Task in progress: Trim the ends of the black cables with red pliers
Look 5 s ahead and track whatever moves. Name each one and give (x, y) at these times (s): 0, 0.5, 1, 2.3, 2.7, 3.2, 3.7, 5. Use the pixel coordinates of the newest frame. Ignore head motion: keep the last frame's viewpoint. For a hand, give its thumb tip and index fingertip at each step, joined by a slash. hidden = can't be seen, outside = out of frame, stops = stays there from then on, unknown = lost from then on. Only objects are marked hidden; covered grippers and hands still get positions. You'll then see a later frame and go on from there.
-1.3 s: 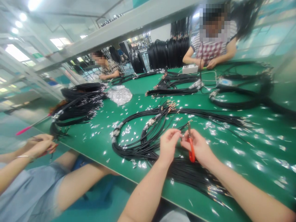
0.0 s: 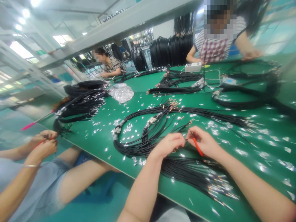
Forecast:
red-handled pliers: (197, 146) (195, 142) (194, 142) (199, 146) (194, 140) (202, 146) (198, 151) (182, 175)
single black cable: (184, 142) (188, 141) (186, 141) (191, 139) (188, 137) (181, 133) (183, 136) (168, 167)
left hand: (185, 141)/(184, 145) (190, 138)/(189, 140) (188, 142)/(191, 144) (192, 141)/(192, 146) (190, 139)/(192, 144) (181, 132)/(181, 137) (183, 135)/(184, 139) (170, 171)/(167, 176)
right hand: (189, 139)/(189, 137) (195, 138)/(188, 137) (193, 142)/(187, 141) (194, 140)/(191, 137) (192, 139)/(188, 135) (190, 138)/(191, 134) (188, 143)/(190, 140) (175, 166)/(172, 171)

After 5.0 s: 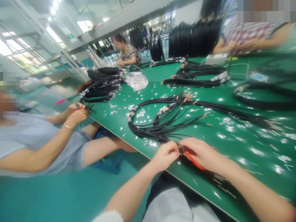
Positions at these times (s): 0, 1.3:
red-handled pliers: (191, 158) (228, 147)
single black cable: (179, 150) (209, 127)
left hand: (180, 153)/(177, 156) (211, 128)/(210, 132)
right hand: (186, 150)/(182, 153) (220, 135)/(222, 136)

